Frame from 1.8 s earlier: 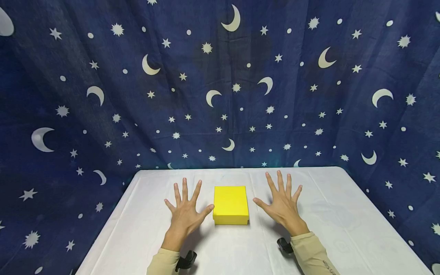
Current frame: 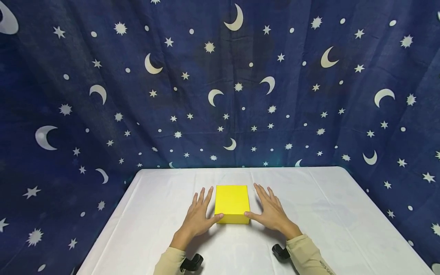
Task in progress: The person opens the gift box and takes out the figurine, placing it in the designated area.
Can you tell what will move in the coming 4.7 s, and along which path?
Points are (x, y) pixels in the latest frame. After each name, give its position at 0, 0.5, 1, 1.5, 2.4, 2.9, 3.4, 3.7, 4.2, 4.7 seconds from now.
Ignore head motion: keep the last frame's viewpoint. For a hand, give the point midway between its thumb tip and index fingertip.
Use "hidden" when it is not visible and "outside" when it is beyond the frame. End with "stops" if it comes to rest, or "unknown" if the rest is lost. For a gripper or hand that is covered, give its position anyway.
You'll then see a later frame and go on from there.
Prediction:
yellow gift box lid: (232, 202) (232, 201) (232, 201) (232, 200) (232, 197) (232, 196) (232, 194) stops

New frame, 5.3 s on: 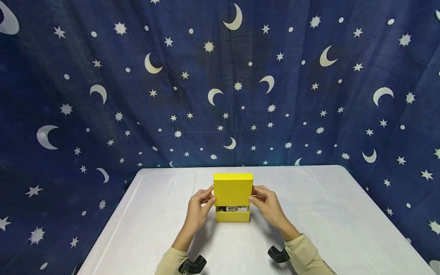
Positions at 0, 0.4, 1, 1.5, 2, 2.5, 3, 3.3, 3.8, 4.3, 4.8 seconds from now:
yellow gift box lid: (233, 189) (235, 189) (234, 190) (233, 191) (232, 192) (228, 191) (221, 191) (213, 193) (200, 198) (190, 204) (178, 210)
left hand: (216, 192) (217, 191) (214, 189) (215, 190) (216, 194) (212, 193) (205, 194) (198, 197) (185, 201) (173, 207) (161, 214)
right hand: (250, 192) (251, 191) (252, 189) (252, 188) (250, 189) (247, 190) (239, 192) (231, 195) (218, 200) (207, 207) (195, 214)

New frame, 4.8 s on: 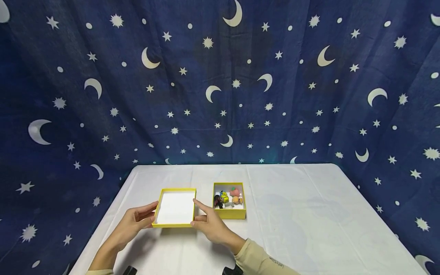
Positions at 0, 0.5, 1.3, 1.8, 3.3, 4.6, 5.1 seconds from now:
yellow gift box lid: (176, 208) (171, 215) (171, 220) stops
left hand: (157, 212) (153, 218) (154, 222) (153, 219) (184, 196) (213, 194) (216, 199)
right hand: (192, 212) (186, 218) (186, 222) (185, 219) (208, 205) (232, 188) (232, 198)

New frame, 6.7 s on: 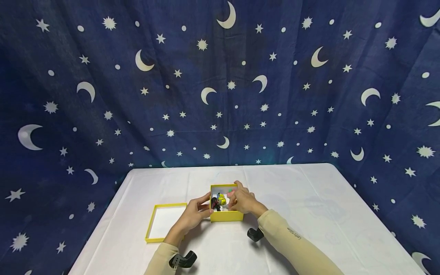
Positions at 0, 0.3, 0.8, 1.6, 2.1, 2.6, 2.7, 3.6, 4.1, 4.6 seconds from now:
small white figurine: hidden (227, 200) (227, 199) (229, 195) (234, 183) (238, 181) (240, 181) (252, 181) (255, 186) (256, 191)
right hand: (230, 212) (231, 212) (230, 212) (231, 198) (233, 182) (238, 181) (240, 181) (252, 182) (256, 186) (257, 191)

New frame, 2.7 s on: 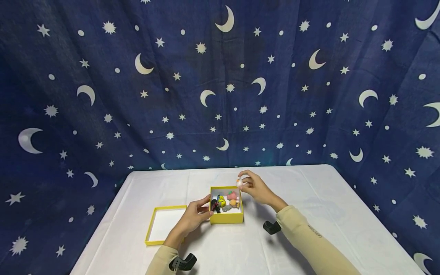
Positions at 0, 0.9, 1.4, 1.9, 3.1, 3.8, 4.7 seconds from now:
small white figurine: (239, 183) (251, 183) (255, 188) (256, 193) (255, 193) hidden hidden
right hand: (239, 183) (251, 183) (255, 188) (257, 193) (258, 192) (248, 187) (230, 194)

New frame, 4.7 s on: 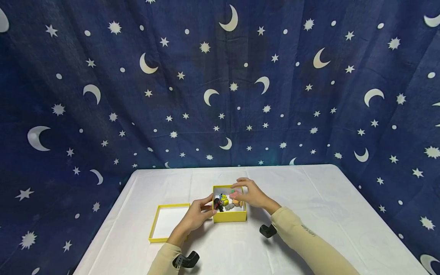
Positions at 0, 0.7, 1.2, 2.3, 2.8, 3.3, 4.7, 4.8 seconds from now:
black-haired figurine in dark red: (218, 204) (218, 204) (218, 204) (220, 200) (228, 189) (238, 187) (242, 174) (242, 173)
right hand: (233, 193) (221, 202) (220, 206) (223, 199) (232, 188) (239, 179) (245, 171) (245, 170)

